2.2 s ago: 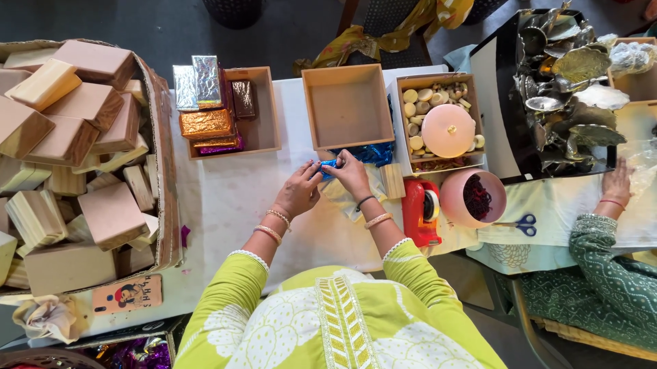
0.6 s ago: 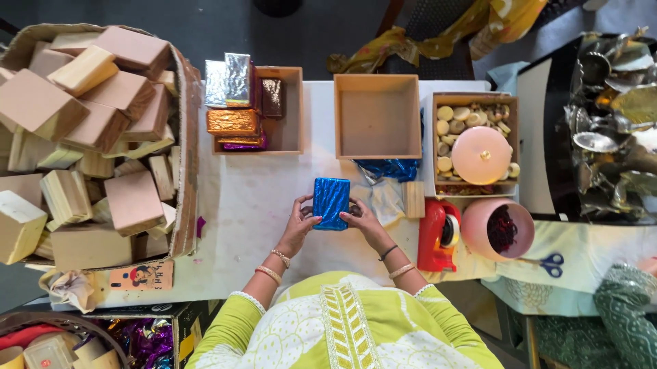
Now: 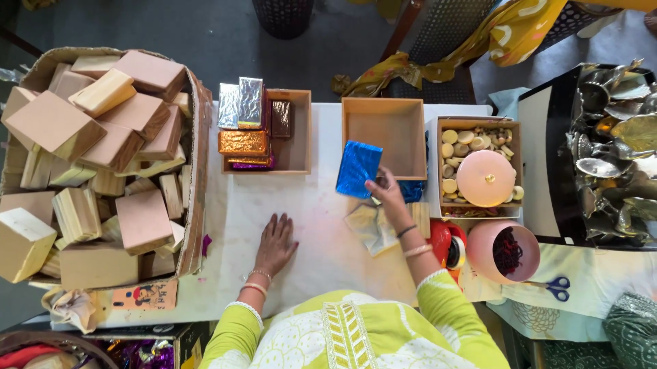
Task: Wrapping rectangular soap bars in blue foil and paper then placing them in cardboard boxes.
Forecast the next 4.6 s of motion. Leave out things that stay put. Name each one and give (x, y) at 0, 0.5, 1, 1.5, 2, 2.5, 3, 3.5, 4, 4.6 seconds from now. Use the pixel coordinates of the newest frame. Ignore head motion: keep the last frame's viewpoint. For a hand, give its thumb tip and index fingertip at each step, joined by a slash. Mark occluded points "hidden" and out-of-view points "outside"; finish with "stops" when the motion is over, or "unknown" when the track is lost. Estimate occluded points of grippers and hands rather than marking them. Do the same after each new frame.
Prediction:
blue foil-wrapped block: (358, 169) (361, 131) (362, 132) (361, 125) stops
white wiping cloth: (371, 229) (371, 229) (371, 229) (371, 229) (372, 225) (386, 222) (386, 219) (385, 215) (302, 236) (339, 240)
small wooden box with swivel lid: (78, 215) (78, 215) (78, 215) (78, 215) (78, 215) (78, 215) (79, 184) (81, 216) (192, 231) (320, 249)
left hand: (296, 238)/(286, 217) (297, 244)/(290, 219) (295, 245)/(289, 221) (292, 244)/(286, 221) (292, 240)/(285, 219) (167, 237)/(167, 235) (107, 187)/(70, 181) (72, 228)/(54, 230) (312, 247)/(302, 230) (326, 257)/(317, 227)
right hand: (368, 183)/(374, 165) (370, 136)/(372, 129) (367, 136)/(369, 136) (366, 148)/(377, 127) (373, 249)/(374, 232) (403, 231)/(398, 219) (389, 234)/(397, 229) (390, 223)/(389, 219) (326, 239)/(318, 225) (347, 223)/(338, 228)

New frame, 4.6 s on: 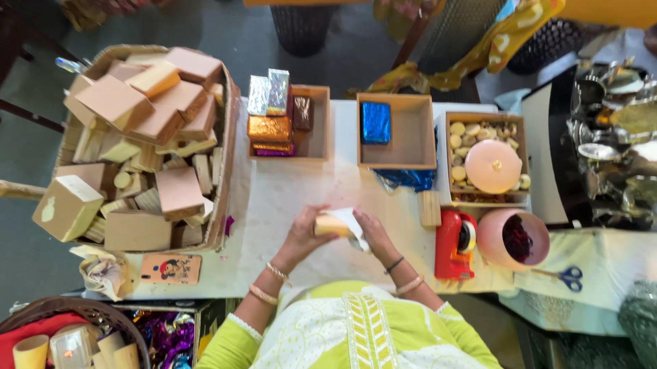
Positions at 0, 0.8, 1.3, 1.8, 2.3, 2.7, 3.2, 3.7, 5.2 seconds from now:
white wiping cloth: (349, 225) (340, 216) (350, 209) (334, 208) (361, 218) (353, 220) (335, 201) (346, 202) (382, 194)
small wooden box with swivel lid: (331, 223) (315, 217) (323, 225) (331, 241) (323, 224) (339, 199) (331, 235) (330, 234) (317, 207)
left hand: (336, 234)/(328, 206) (298, 206)/(300, 205) (303, 208)/(309, 208) (328, 219)/(327, 210) (357, 228)/(362, 209) (339, 212)/(340, 197) (317, 206)/(325, 201) (319, 205)/(328, 202) (320, 227)/(310, 197)
right hand: (357, 212)/(348, 217) (340, 232)/(347, 220) (355, 221)/(362, 212) (342, 224)/(339, 212) (353, 220)/(349, 208) (362, 210)/(353, 205) (337, 220)/(331, 210) (349, 220)/(343, 210) (369, 208)/(373, 193)

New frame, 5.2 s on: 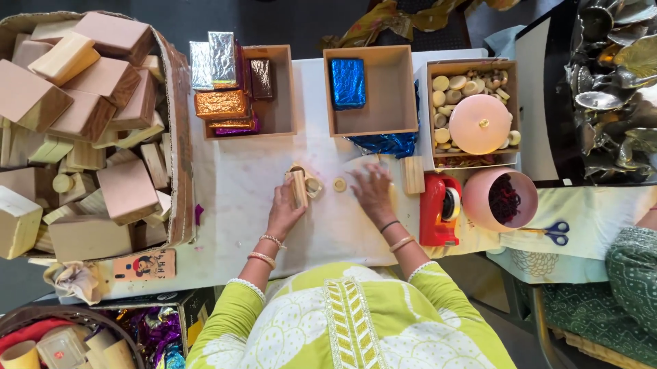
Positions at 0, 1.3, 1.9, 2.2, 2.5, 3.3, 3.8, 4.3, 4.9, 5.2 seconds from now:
small wooden box with swivel lid: (301, 188) (301, 184) (308, 185) (310, 184) (314, 183) (313, 184) (312, 184) (311, 184) (322, 185) (326, 186)
round pink lid with gold knob: (480, 124) (480, 124) (479, 121) (504, 139) (521, 198) (500, 205) (492, 205) (498, 201) stops
round pink container: (500, 198) (500, 198) (500, 198) (500, 198) (500, 198) (489, 205) (483, 205) (490, 202) stops
small round wooden disc: (340, 186) (323, 179) (368, 177) stops
left hand: (306, 207)/(292, 177) (302, 207)/(295, 182) (307, 207)/(301, 180) (308, 207)/(303, 180) (310, 205)/(306, 178) (311, 204)/(306, 177) (311, 205)/(304, 178) (311, 204)/(304, 178) (317, 214)/(314, 191) (315, 218)/(317, 194)
right hand: (356, 185)/(360, 169) (323, 196)/(315, 178) (478, 127)/(477, 117) (506, 145)/(507, 137) (523, 202)/(529, 195) (533, 206)/(530, 208) (519, 213)/(517, 220) (488, 177)/(501, 170) (439, 147)/(455, 127) (449, 144)/(462, 127)

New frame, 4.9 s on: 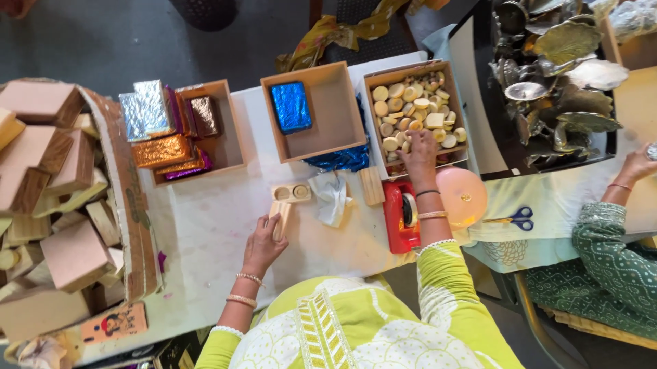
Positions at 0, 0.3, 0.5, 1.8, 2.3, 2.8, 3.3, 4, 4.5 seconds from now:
small wooden box with swivel lid: (282, 208) (286, 209) (286, 211) (275, 220) (275, 215) (279, 208) (263, 213) stops
small round wooden disc: hidden (415, 139) (415, 136) (283, 201) (301, 213) hidden hidden hidden hidden
left hand: (284, 237)/(278, 214) (282, 241)/(281, 217) (278, 245)/(280, 220) (274, 248)/(274, 221) (278, 236)/(266, 217) (293, 226)/(282, 202) (261, 255)/(249, 243) outside outside
right hand: (396, 154)/(407, 133) (406, 150)/(415, 133) (415, 142)/(421, 132) (281, 200)/(286, 193) (305, 204)/(305, 202) (308, 216)/(304, 206) (332, 211)/(324, 194) (329, 197)/(321, 180) (302, 202)/(293, 192)

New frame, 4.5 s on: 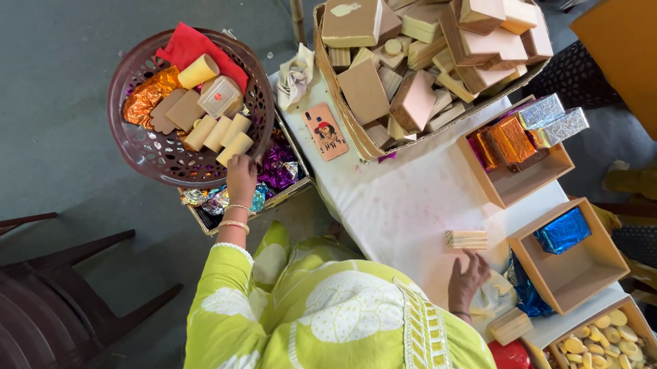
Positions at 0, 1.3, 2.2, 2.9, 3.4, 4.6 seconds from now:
magenta foil sheet: hidden (252, 191) (257, 192) (257, 192) (249, 197) (270, 196)
left hand: (253, 166)/(251, 163) (275, 192)/(268, 201) (250, 196)/(253, 192) (273, 201)/(268, 205) (276, 203)/(259, 220) (286, 203)/(283, 201)
right hand: (456, 259)/(465, 250) (401, 246)/(398, 238) (407, 247)/(406, 239) (408, 243)/(407, 239) (408, 242)/(407, 239) (399, 231)/(399, 227)

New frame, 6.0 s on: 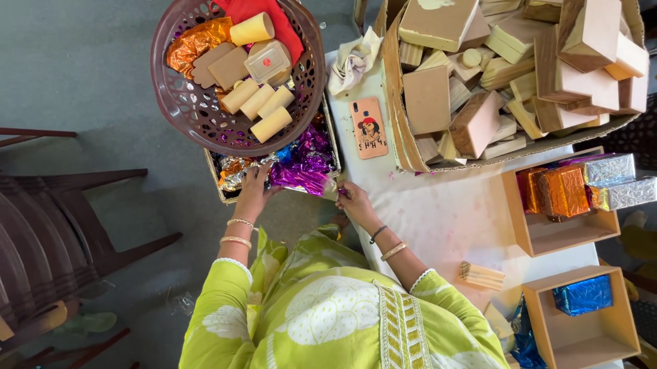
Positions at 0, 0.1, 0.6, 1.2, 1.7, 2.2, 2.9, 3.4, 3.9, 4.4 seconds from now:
magenta foil sheet: (301, 179) (302, 180) (306, 189) (306, 190) (311, 193) (335, 188) (383, 217) (402, 221) (419, 243) (450, 258)
left hand: (283, 189)/(268, 159) (280, 189)/(270, 160) (260, 189)/(263, 163) (256, 179)/(282, 166) (254, 174)/(273, 159) (250, 175)/(265, 160) (274, 179)/(254, 168) (266, 180)/(251, 165) (303, 175)/(305, 153) (435, 229)/(439, 225)
right hand: (339, 196)/(335, 189) (341, 199)/(338, 190) (349, 205)/(346, 201) (352, 210)/(348, 205) (351, 215)/(348, 216) (381, 219)/(378, 216) (422, 249)/(421, 246) (432, 257)/(433, 255) (450, 269)/(450, 264) (457, 305)/(460, 292)

